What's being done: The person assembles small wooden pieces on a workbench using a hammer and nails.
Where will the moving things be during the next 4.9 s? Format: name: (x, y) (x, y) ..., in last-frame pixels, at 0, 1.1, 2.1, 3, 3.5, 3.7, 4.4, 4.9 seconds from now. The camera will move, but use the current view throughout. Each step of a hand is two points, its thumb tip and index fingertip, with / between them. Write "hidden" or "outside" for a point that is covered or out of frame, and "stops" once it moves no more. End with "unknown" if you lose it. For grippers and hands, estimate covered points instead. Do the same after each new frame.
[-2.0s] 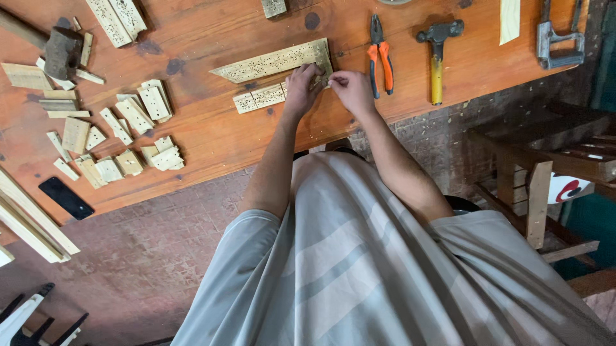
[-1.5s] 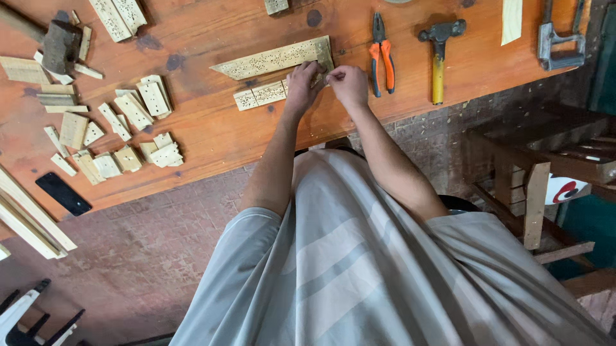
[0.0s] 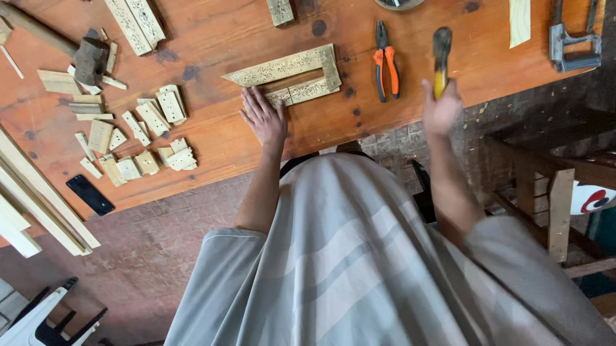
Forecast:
yellow-handled ball-peen hammer: (441, 65) (354, 97) (450, 71) (455, 51) (444, 74) stops
wide flat wooden slat: (100, 136) (100, 136) (100, 136) (100, 136) (100, 130) (105, 133) (281, 79) (308, 64)
left hand: (281, 100)/(254, 87) (283, 96)/(252, 88) (327, 93)/(331, 77) (193, 153)/(190, 144) (110, 144)/(75, 132) (112, 150)/(90, 134) (290, 94)/(264, 82) (322, 82)/(294, 71)
right hand: (423, 81)/(441, 82) (356, 109)/(365, 115) (435, 91)/(448, 94) (441, 71)/(467, 69) (387, 138)/(405, 121) (364, 149)/(370, 136) (360, 141)/(364, 134) (383, 134)/(385, 126)

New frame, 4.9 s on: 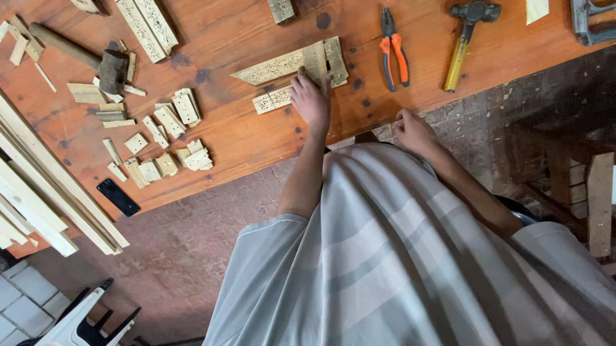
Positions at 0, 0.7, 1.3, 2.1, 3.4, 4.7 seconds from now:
left hand: (329, 78)/(301, 69) (325, 85)/(305, 71) (318, 74)/(298, 55) (316, 76)/(300, 55) (315, 80)/(301, 59) (311, 76)/(300, 56)
right hand: (395, 126)/(397, 118) (394, 88)/(397, 81) outside outside (314, 56)/(309, 55) (454, 40)/(483, 42)

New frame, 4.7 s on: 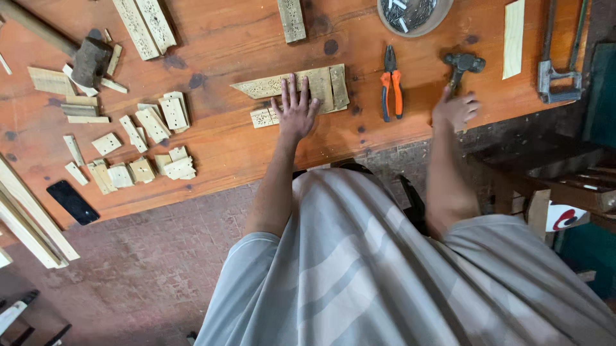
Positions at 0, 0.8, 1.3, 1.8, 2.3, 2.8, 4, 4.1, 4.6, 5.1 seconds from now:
yellow-handled ball-peen hammer: (455, 82) (421, 88) (341, 95) (337, 100) (426, 78) (458, 79) (455, 85) stops
left hand: (316, 99)/(307, 77) (297, 106)/(281, 86) (302, 108)/(282, 86) (301, 107)/(282, 84) (320, 102)/(326, 78) (320, 107)/(328, 77) (321, 102)/(313, 78) (325, 106)/(319, 82) stops
right hand: (446, 84)/(470, 90) (400, 91)/(407, 109) (335, 104)/(350, 107) (343, 109)/(350, 110) (412, 88)/(421, 97) (441, 92)/(457, 92) (418, 1)/(415, 3) (404, 21)/(402, 22) (337, 108)/(341, 94) (335, 102)/(341, 94)

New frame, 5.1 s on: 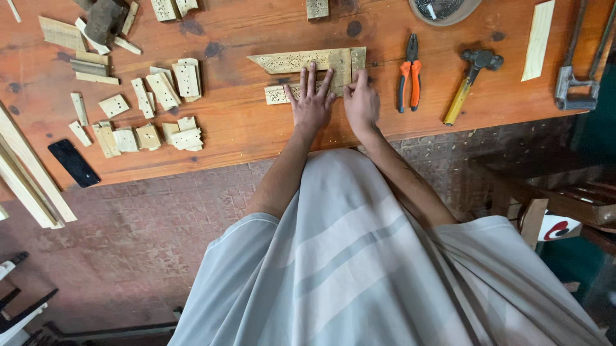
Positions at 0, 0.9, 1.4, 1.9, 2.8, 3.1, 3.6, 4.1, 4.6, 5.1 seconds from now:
yellow-handled ball-peen hammer: (467, 82) (467, 82) (467, 82) (467, 82) (467, 82) (467, 82) (477, 88) (363, 111) (361, 104) (377, 85)
left hand: (335, 92)/(332, 70) (334, 92)/(331, 69) (333, 92)/(330, 69) (334, 92)/(330, 70) (331, 95)/(324, 70) (304, 99)/(291, 77) (297, 88)/(269, 74) (298, 88)/(274, 77) stops
right hand: (347, 88)/(355, 80) (343, 87)/(344, 78) (343, 86)/(347, 81) (348, 84)/(346, 77) (434, 75)/(444, 76) (461, 75)/(482, 77) (451, 96)/(455, 102) (366, 117)/(370, 124) (366, 116)/(369, 122) (374, 96)/(378, 103)

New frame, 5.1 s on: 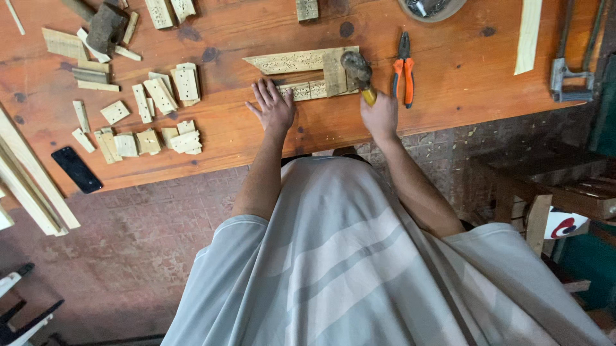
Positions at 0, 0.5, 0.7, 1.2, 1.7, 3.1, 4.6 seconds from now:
yellow-handled ball-peen hammer: (364, 85) (391, 74) (446, 78) (466, 88) (466, 87) (462, 101) (462, 101)
small wooden block with holes: (115, 112) (115, 112) (115, 112) (115, 112) (115, 112) (115, 112) (311, 75)
left hand: (290, 90)/(270, 81) (289, 92)/(267, 81) (290, 91)/(266, 80) (298, 109)/(280, 69) (304, 107)/(299, 54) (129, 128)/(130, 114) (321, 85)/(301, 62)
right hand: (363, 96)/(367, 103) (384, 87)/(393, 95) (429, 90)/(439, 99) (452, 107)/(468, 107) (449, 109)/(470, 102) (400, 118)/(409, 112) (396, 137)/(401, 136)

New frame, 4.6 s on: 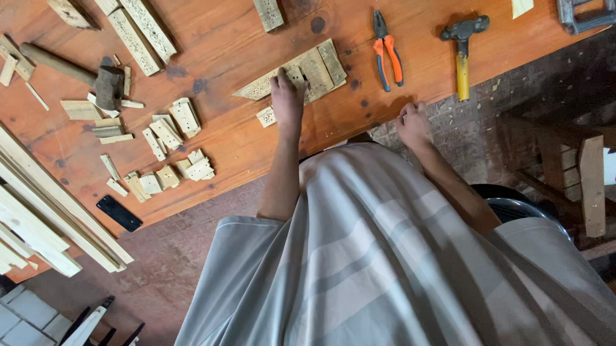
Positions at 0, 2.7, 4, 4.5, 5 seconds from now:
left hand: (307, 85)/(281, 69) (297, 100)/(284, 91) (304, 97)/(282, 66) stops
right hand: (399, 116)/(404, 114) outside (308, 82)/(304, 63) stops

